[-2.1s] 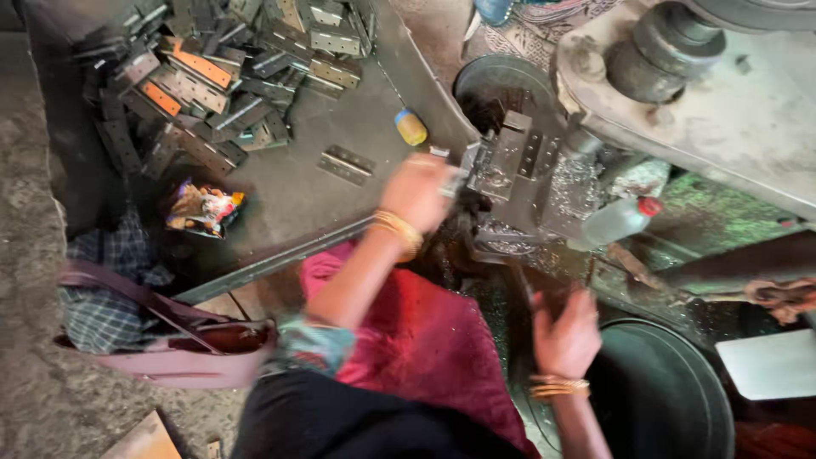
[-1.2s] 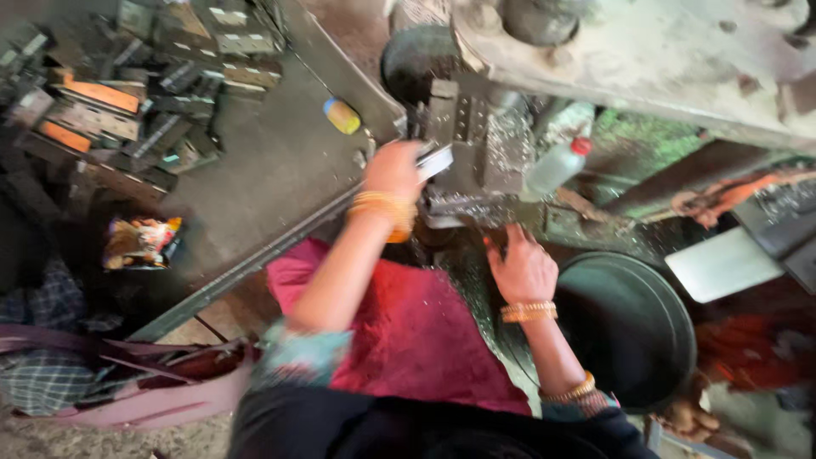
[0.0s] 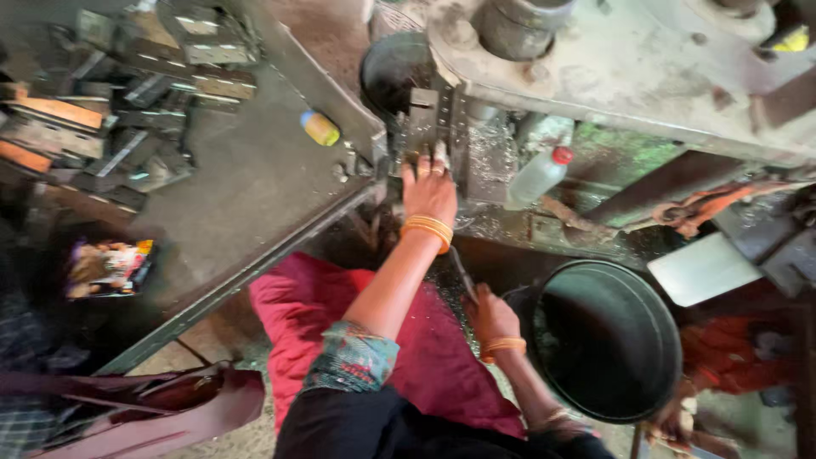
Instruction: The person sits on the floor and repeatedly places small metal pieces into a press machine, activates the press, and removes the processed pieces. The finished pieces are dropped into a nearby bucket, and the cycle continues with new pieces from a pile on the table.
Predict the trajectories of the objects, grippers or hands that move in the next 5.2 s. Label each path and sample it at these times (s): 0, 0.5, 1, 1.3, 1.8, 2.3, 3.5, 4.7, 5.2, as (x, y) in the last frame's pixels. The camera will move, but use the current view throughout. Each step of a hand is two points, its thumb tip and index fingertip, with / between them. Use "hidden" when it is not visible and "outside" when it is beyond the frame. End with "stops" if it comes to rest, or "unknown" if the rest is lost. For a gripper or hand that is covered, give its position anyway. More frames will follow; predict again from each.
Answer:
bent metal press lever: (463, 275) (461, 272) (455, 254) (460, 256) (457, 263) (460, 271) (458, 263) (464, 234) (459, 227)
steel hinge: (445, 153) (441, 139) (437, 140) (449, 190) (441, 190) (444, 159) (443, 145) hidden hidden
left hand: (445, 174)/(443, 166) (439, 166)/(439, 157) (440, 177)/(429, 162) (444, 205)/(454, 189) (438, 205)/(433, 188) (444, 189)/(438, 189) (441, 170)/(440, 160) (397, 183)/(395, 168) (230, 91)/(223, 71)
right hand: (466, 289)/(479, 287) (460, 293)/(477, 291) (463, 289)/(476, 280) (468, 280)/(478, 267) (468, 280)/(478, 274) (466, 289)/(478, 282) (465, 288)/(476, 283) (477, 241)/(489, 236) (481, 224)/(492, 228)

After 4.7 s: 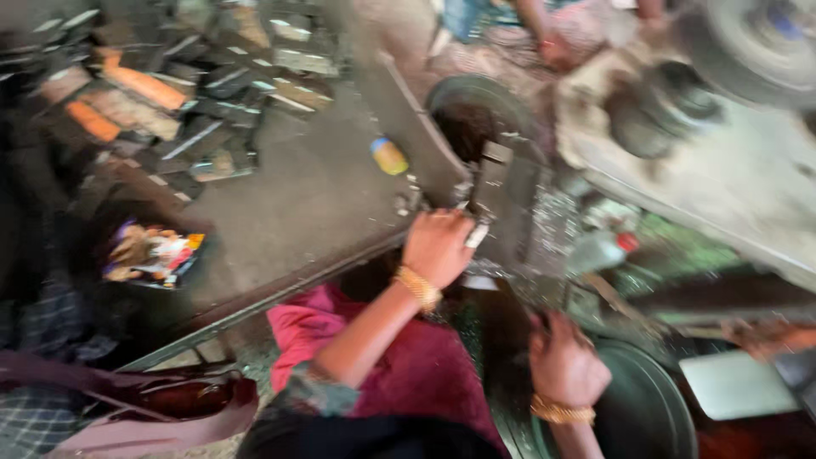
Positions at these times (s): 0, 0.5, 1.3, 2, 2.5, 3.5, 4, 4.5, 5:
bent metal press lever: (524, 303) (517, 293) (525, 297) (517, 294) (524, 302) (518, 297) (519, 296) (512, 321) (493, 336)
steel hinge: hidden hidden hidden hidden hidden (302, 132) (319, 167) (497, 233) (506, 226)
left hand: (464, 233)/(464, 216) (307, 95)/(306, 75) (301, 133)/(263, 108) (326, 137)/(320, 129) (335, 163)/(321, 149) (274, 147)/(269, 139) (297, 163)/(293, 160) (501, 259)/(496, 244) (505, 256)/(495, 255)
right hand: (538, 315)/(551, 312) (544, 297)/(554, 304) (550, 313)/(558, 315) (541, 308)/(550, 298) (546, 307)/(557, 312) (540, 303)/(553, 314) (533, 307)/(545, 315) (518, 346)/(535, 331) (496, 359)/(509, 359)

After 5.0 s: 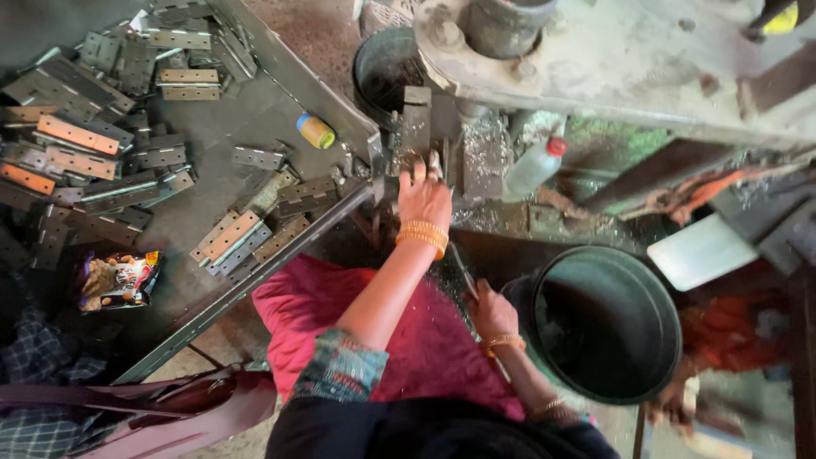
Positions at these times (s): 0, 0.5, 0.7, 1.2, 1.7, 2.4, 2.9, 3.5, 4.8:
steel hinge: (441, 166) (451, 163) (445, 147) (443, 130) (447, 193) (447, 169) (448, 155) (447, 148) (451, 129)
left hand: (447, 193)/(441, 195) (447, 178)/(443, 175) (445, 172)/(441, 169) (448, 153)/(446, 147) (447, 208)/(452, 194) (448, 186)/(443, 186) (447, 180)/(445, 176) (446, 174)/(443, 171) (311, 208)/(296, 183)
right hand: (471, 292)/(485, 289) (469, 291)/(483, 291) (471, 288)/(487, 292) (474, 294)/(488, 291) (474, 261)/(490, 248) (467, 283)/(482, 281) (473, 281)/(487, 278) (473, 290)/(484, 286) (473, 291)/(484, 280)

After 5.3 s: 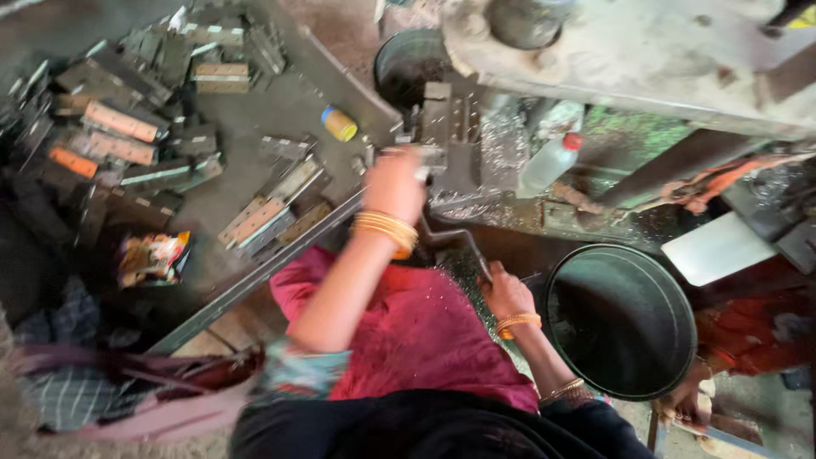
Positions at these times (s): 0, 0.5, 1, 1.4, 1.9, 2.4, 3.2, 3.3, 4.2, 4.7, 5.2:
bent metal press lever: (479, 258) (484, 242) (481, 246) (483, 248) (481, 254) (494, 230) (489, 229) (497, 221) (484, 234) (479, 258) (481, 261)
steel hinge: (422, 158) (459, 157) (459, 143) (460, 132) (462, 119) (446, 184) (467, 155) (484, 137) (464, 142) (461, 161) (462, 147)
left hand: (419, 175)/(422, 163) (469, 188)/(453, 169) (453, 176)/(449, 181) (455, 168)/(453, 170) (458, 152)/(456, 150) (449, 199)/(453, 186) (471, 172)/(475, 152) (475, 161)/(473, 158) (469, 169)/(463, 170) (457, 184)/(453, 176) (459, 169)/(456, 165)
right hand: (481, 284)/(492, 276) (485, 260)/(501, 251) (479, 267)/(498, 269) (481, 273)/(498, 278) (483, 281)/(496, 274) (495, 237)/(514, 220) (496, 226)/(510, 218) (498, 230)/(509, 218) (487, 244)/(500, 234) (476, 282)/(490, 283) (480, 270)/(496, 273)

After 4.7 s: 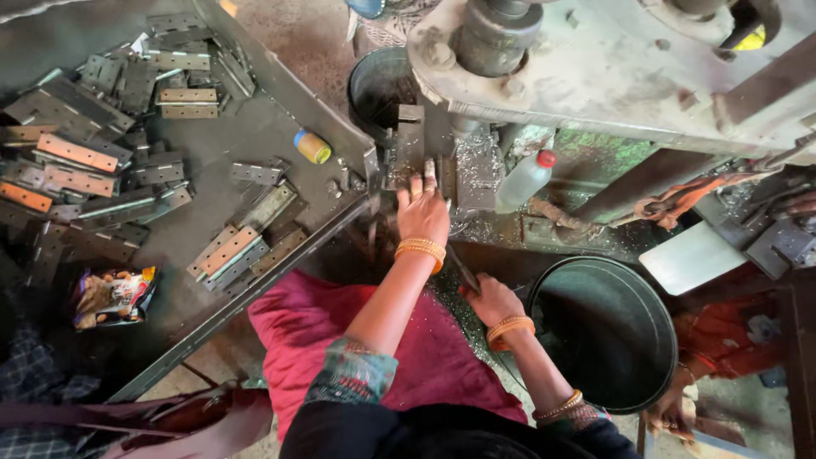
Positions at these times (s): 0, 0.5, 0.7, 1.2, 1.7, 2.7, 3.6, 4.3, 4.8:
bent metal press lever: (463, 270) (465, 273) (466, 265) (464, 252) (465, 272) (473, 269) (481, 218) (464, 248) (463, 276)
steel hinge: (440, 176) (440, 162) (439, 160) (440, 141) (438, 128) (437, 136) (437, 136) (437, 136) hidden
steel hinge: (258, 172) (258, 172) (258, 172) (258, 172) (258, 172) (268, 172) (400, 244) (430, 178) (436, 167)
left hand: (438, 198)/(433, 190) (439, 183)/(436, 180) (438, 186)/(436, 181) (439, 173)/(437, 168) (443, 156)/(440, 145) (272, 183)/(270, 180) (392, 243)/(388, 228) (443, 203)/(426, 201) (442, 189)/(439, 176)
right hand: (460, 294)/(474, 295) (464, 283)/(480, 285) (466, 282)/(479, 277) (466, 285)/(481, 283) (470, 282)/(484, 279) (466, 292)/(477, 283) (426, 254)/(421, 245) (474, 258)/(480, 249) (464, 288)/(479, 287)

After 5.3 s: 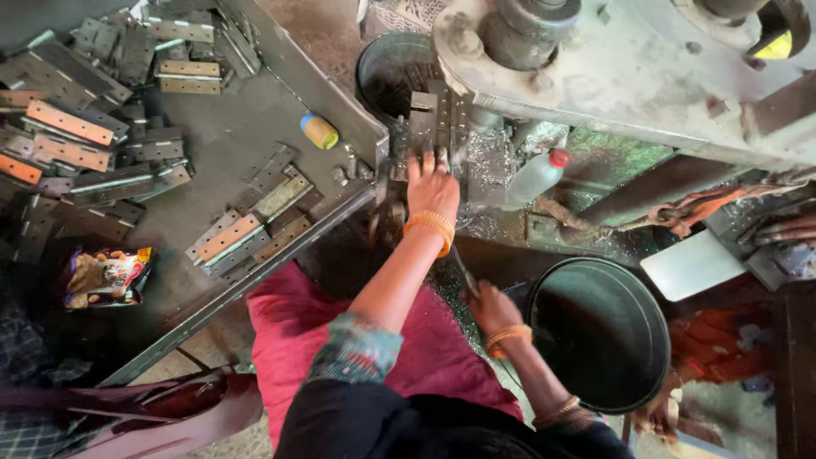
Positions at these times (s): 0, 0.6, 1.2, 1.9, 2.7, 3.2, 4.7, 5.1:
steel hinge: (449, 158) (449, 140) (449, 188) (447, 171) (451, 140) (441, 143) hidden hidden
copper-tinted steel hinge: (224, 238) (224, 238) (224, 238) (224, 238) (224, 238) (224, 238) (330, 217) (448, 189)
left hand: (441, 192)/(441, 187) (448, 168)/(446, 159) (449, 203)/(452, 194) (447, 199)/(445, 197) (447, 178)/(443, 177) (442, 170)/(437, 161) (318, 202)/(326, 185) (459, 213)/(446, 198)
right hand: (463, 293)/(477, 294) (472, 300)/(485, 299) (470, 275)/(485, 264) (468, 292)/(484, 285) (469, 293)/(481, 294) (468, 293)/(479, 290) (465, 299)/(475, 296) (467, 295)/(482, 291)

